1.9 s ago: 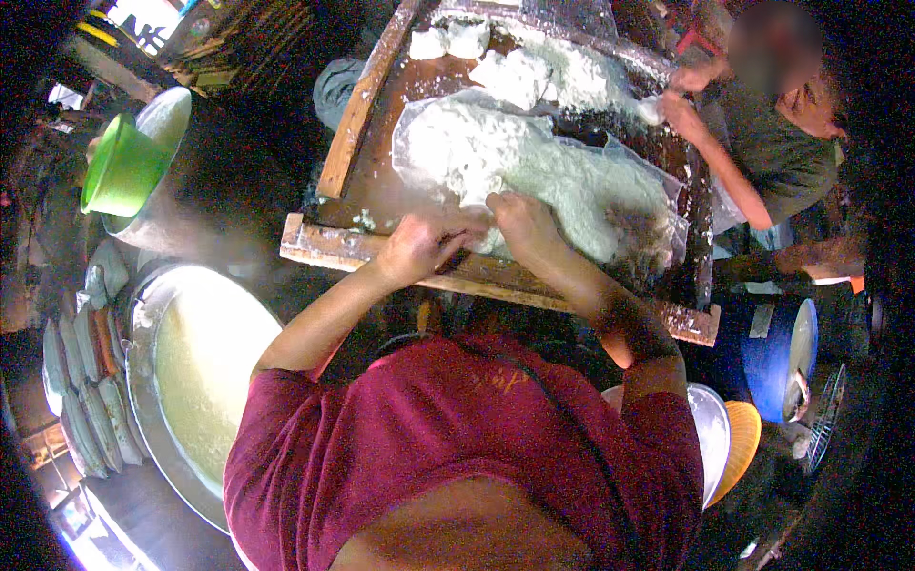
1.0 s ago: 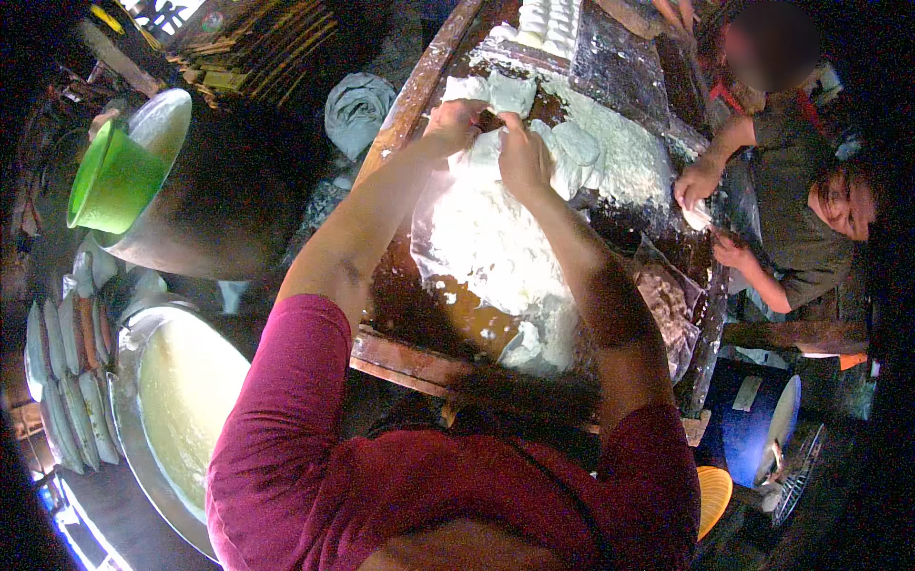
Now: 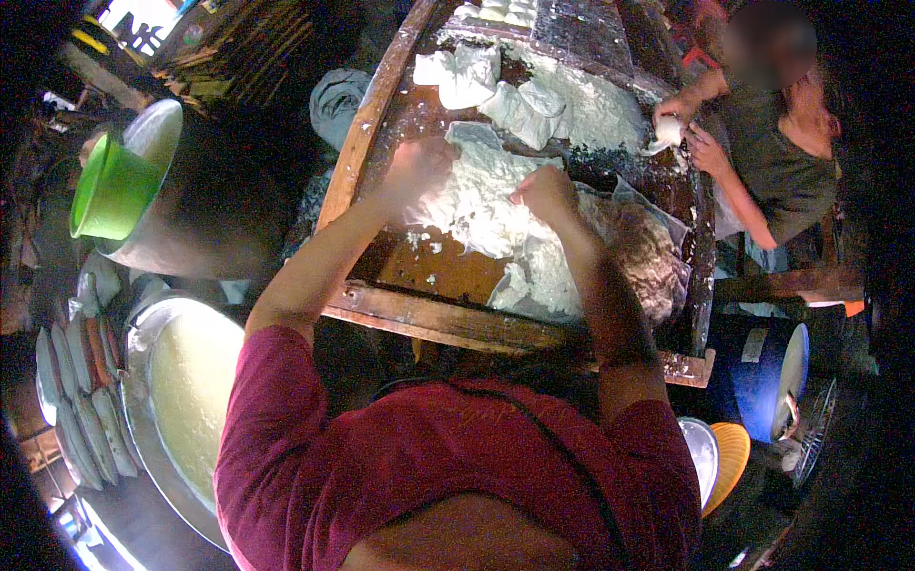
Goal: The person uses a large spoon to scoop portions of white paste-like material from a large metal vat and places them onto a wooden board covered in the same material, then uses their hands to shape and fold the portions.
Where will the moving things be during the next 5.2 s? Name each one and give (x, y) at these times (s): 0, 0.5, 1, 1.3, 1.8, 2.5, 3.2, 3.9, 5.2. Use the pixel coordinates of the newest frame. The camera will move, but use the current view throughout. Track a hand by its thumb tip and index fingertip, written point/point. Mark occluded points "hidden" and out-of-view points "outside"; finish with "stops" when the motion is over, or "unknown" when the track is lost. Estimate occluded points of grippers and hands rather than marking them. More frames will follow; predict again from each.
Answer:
white cloth with curd portion: (475, 183) (448, 173) (454, 175) (452, 170) (441, 170) (435, 136) (439, 106) (433, 95) (433, 95)
white cloth with curd portion: hidden hidden hidden hidden hidden hidden hidden (637, 264) (660, 292)
left hand: (441, 158)/(444, 151) (383, 123)/(378, 116) (425, 144)/(422, 132) (420, 135)/(417, 122) (483, 250)/(492, 232) (442, 97)/(446, 84) (402, 109)/(393, 96) (517, 217)/(521, 208) (650, 208)/(653, 207)
right hand: (514, 194)/(524, 193) (480, 120)/(480, 119) (511, 165)/(515, 162) (507, 161)/(511, 161) (471, 117)/(476, 112) (445, 90)/(437, 84) (440, 103)/(448, 87) (561, 284)/(559, 276) (664, 248)/(668, 249)

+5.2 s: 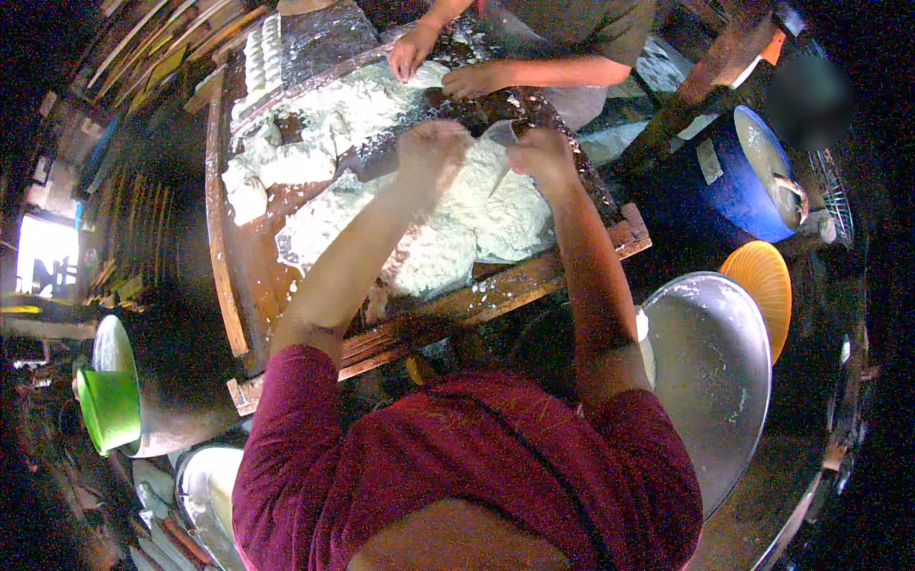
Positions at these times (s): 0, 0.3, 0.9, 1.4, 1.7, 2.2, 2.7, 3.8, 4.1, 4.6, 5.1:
white cloth with curd portion: (503, 200) (503, 205) (451, 170) (247, 282) (274, 304) (255, 193) stops
white cloth with curd portion: (433, 260) (433, 260) (433, 260) (433, 260) (433, 260) (433, 260) (433, 260) (432, 245) (400, 240) (407, 235) (399, 254)
left hand: (445, 137)/(447, 133) (488, 194)/(493, 180) (420, 178)/(416, 132) (245, 246)/(234, 212) (259, 269)/(251, 248) (241, 269)/(239, 255) (355, 247)/(356, 234) (401, 239)/(403, 229) (349, 220)/(342, 199) (375, 320)/(378, 310) (367, 284)/(367, 271)
right hand: (498, 154)/(505, 151) (484, 112)/(483, 109) (458, 139)/(455, 130) (267, 242)/(255, 222) (280, 277)/(271, 260) (269, 188)/(268, 177) (471, 200)/(475, 193) (466, 248)/(475, 242) (423, 236)/(421, 229) (417, 179)/(417, 173) (399, 231)/(394, 226)

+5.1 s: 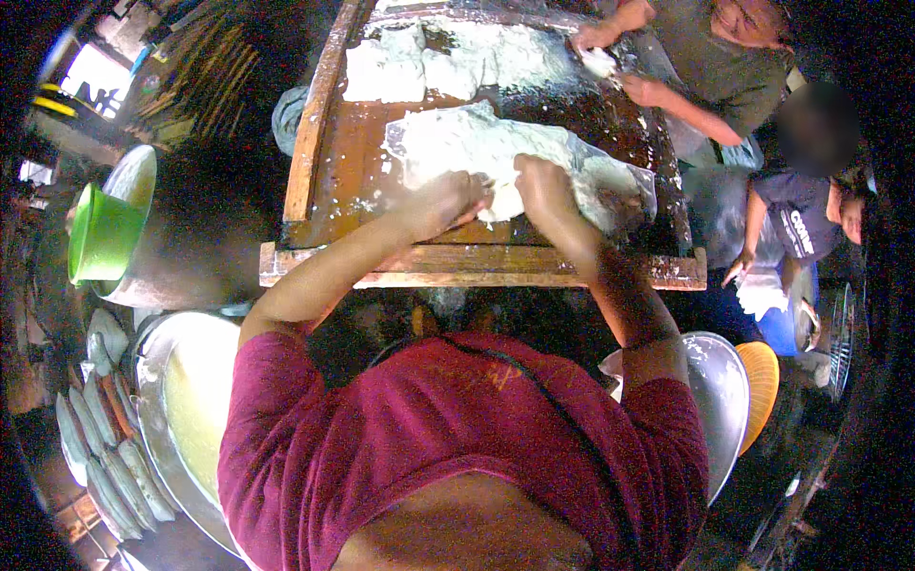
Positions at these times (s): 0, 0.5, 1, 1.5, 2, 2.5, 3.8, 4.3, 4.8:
white cloth with curd portion: (500, 197) (369, 128) (366, 156) (363, 102) (363, 102) (363, 102) hidden hidden hidden
white cloth with curd portion: (440, 146) (440, 146) (440, 146) (434, 143) (465, 144) (461, 144) (404, 150) (407, 104) (407, 104)
left hand: (474, 207)/(480, 195) (373, 82)/(387, 66) (330, 95)/(325, 90) (393, 133)/(389, 131) (446, 131)/(450, 124) (481, 203)/(483, 195) (376, 92)/(363, 71) (333, 99)/(324, 84) (491, 122)/(489, 123)
right hand: (522, 176)/(520, 169) (373, 100)/(367, 95) (363, 145)/(366, 133) (503, 125)/(509, 124) (508, 148)/(512, 147) (479, 99)/(483, 94) (411, 145)/(420, 130) (328, 215)/(334, 185) (578, 171)/(586, 172)

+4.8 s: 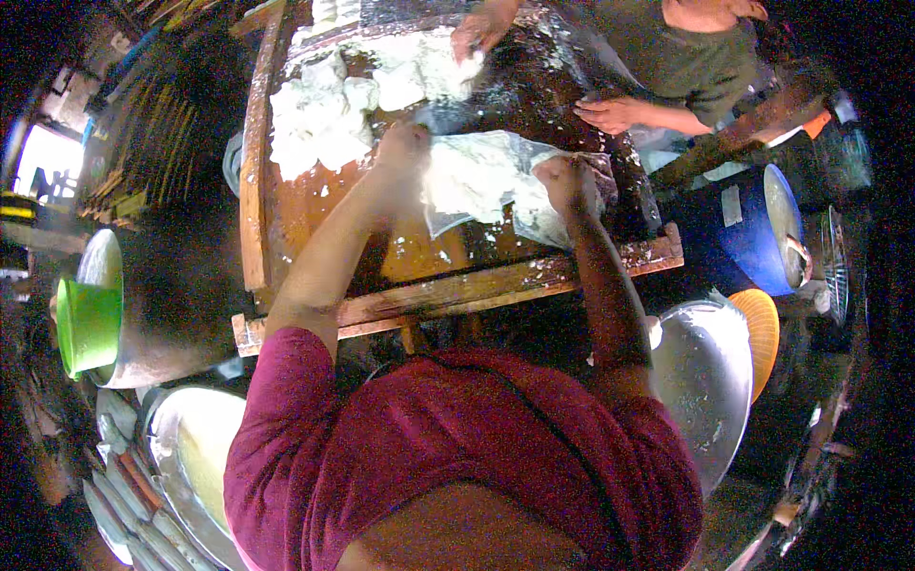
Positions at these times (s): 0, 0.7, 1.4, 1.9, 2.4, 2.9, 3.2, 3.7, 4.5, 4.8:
white cloth with curd portion: (472, 177) (461, 165) (459, 172) (349, 182) (326, 236) (332, 145) hidden hidden hidden hidden
white cloth with curd portion: (550, 207) (550, 207) (550, 207) (550, 207) (550, 207) (550, 207) (550, 207) (554, 194) (571, 200) (557, 198)
left hand: (429, 142)/(428, 143) (488, 202)/(492, 189) (435, 213)/(436, 206) (355, 127)/(359, 117) (293, 160)/(278, 140) (308, 165)/(299, 147) (367, 151)/(366, 134) (511, 140)/(504, 134) (536, 236)/(540, 230) (535, 210)/(538, 201)
right hand: (527, 172)/(536, 170) (493, 131)/(488, 126) (489, 125)/(487, 118) (363, 132)/(357, 121) (332, 219)/(332, 197) (393, 194)/(391, 161) (430, 231)/(412, 199) (610, 202)/(624, 184) (594, 151)/(594, 154) (565, 184)/(568, 182)

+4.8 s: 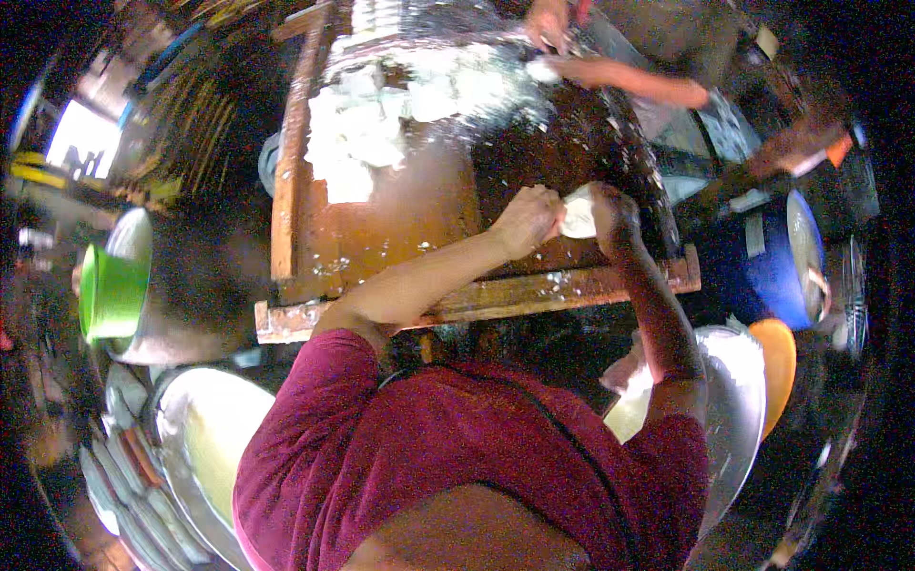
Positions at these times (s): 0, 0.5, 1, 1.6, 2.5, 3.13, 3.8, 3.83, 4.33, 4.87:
white cloth with curd portion: (578, 214) (423, 186) (399, 180) (394, 154) hidden hidden hidden hidden hidden hidden
large metal ladle with dark handle: hidden hidden hidden hidden (581, 405) (605, 450) (585, 472) (590, 470) (659, 428) (605, 429)
left hand: (556, 225)/(560, 217) (442, 169)/(458, 156) (363, 145)/(352, 125) (491, 255)/(509, 245) (624, 342)/(628, 336) (595, 319)/(587, 300) (583, 285)/(572, 277) (587, 285)/(575, 277) (576, 313)/(566, 310) (605, 335)/(612, 329)
right hand: (588, 202)/(591, 201) (441, 159)/(435, 151) (405, 182)/(406, 159) (515, 150)/(503, 129) (573, 412)/(573, 401) (589, 456)/(587, 457) (574, 472)/(570, 472) (576, 471)/(571, 470) (626, 457)/(631, 450) (625, 450)/(615, 445)

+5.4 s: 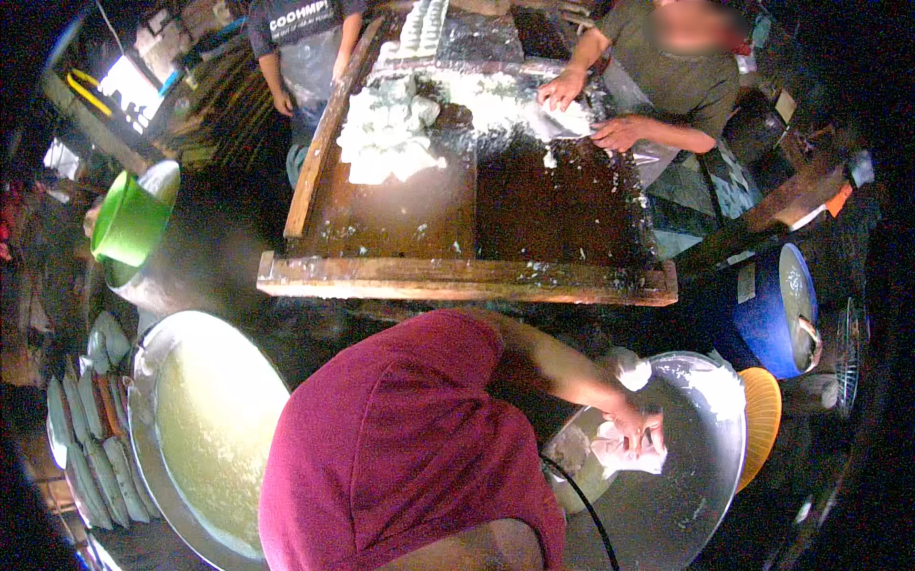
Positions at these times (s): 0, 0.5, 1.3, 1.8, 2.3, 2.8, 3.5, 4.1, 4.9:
large metal ladle with dark handle: (569, 454) (641, 486) (615, 253) (692, 263) (592, 478) (511, 497) (545, 431) (586, 497) (609, 273)
thin white cloth square: (629, 447) (682, 371) (566, 212) (556, 220) (576, 217) stops
thin white cloth square: hidden hidden hidden hidden hidden hidden (618, 375) (648, 461) (507, 184)
left hand: (636, 466)/(661, 461) (696, 382)/(732, 361) (545, 224)/(547, 168) (540, 199)/(529, 144) (587, 346)/(588, 347) (575, 322)/(564, 314) (615, 369)/(619, 357) (630, 469)/(651, 461) (495, 208)/(482, 155)
right hand: (603, 464)/(590, 462) (651, 551)/(637, 549) (715, 309)/(692, 309) (723, 380)/(716, 355) (562, 517)/(572, 506) (496, 514)/(501, 517) (518, 490)/(530, 475) (588, 531)/(583, 523) (711, 356)/(692, 350)

